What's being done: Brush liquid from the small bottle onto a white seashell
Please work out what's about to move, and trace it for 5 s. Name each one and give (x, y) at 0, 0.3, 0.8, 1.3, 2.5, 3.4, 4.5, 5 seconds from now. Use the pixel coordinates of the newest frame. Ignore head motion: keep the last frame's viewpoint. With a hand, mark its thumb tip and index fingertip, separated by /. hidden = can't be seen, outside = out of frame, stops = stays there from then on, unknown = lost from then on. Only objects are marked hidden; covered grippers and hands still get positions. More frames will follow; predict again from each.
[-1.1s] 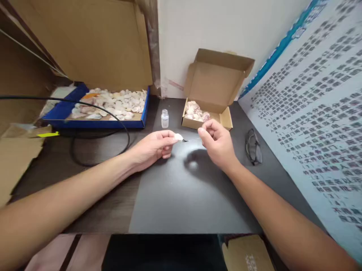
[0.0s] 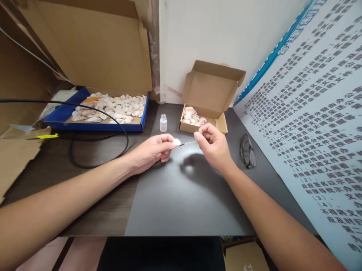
thin brush with black cap: (191, 142) (190, 142) (194, 141) (191, 142) (189, 145) (188, 147) (187, 148) (186, 150)
right hand: (195, 133)/(202, 139) (193, 134)/(200, 140) (195, 133)/(202, 138) (192, 136)/(202, 137) (188, 140)/(198, 143) (188, 141)/(198, 143) (185, 139)/(194, 144) (185, 138)/(193, 143)

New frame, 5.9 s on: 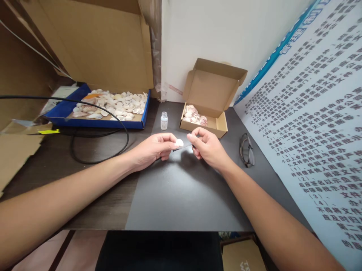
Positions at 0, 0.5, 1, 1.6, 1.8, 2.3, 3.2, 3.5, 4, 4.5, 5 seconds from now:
thin brush with black cap: (186, 147) (195, 140) (193, 140) (192, 141) (193, 142) (194, 141) (191, 142) (193, 139) (191, 139) (190, 139) (188, 140)
right hand: (185, 134)/(193, 141) (196, 126)/(204, 135) (196, 127)/(204, 136) (196, 130)/(204, 137) (195, 130)/(204, 138) (198, 129)/(204, 137) (195, 130)/(205, 135) (197, 129)/(206, 133) (195, 130)/(201, 133) (194, 134)/(199, 131) (193, 135)/(197, 132)

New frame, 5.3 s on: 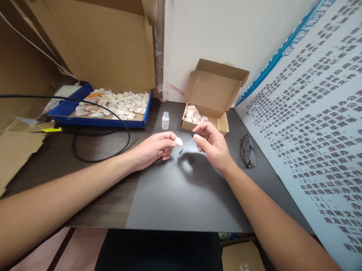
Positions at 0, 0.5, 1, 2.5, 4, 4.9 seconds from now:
left hand: (181, 144)/(176, 146) (183, 146)/(178, 148) (182, 145)/(177, 148) (180, 143)/(178, 146) (182, 142)/(176, 145) (179, 136)/(173, 141)
right hand: (193, 137)/(195, 134) (187, 140)/(188, 138) (197, 131)/(201, 134) (192, 134)/(203, 138) (193, 135)/(202, 137) (190, 142)/(201, 142)

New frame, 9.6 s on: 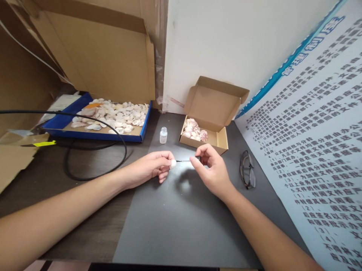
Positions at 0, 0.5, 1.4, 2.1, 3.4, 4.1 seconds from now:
left hand: (177, 163)/(171, 167) (177, 165)/(171, 168) (178, 167)/(172, 168) (181, 165)/(173, 171) stops

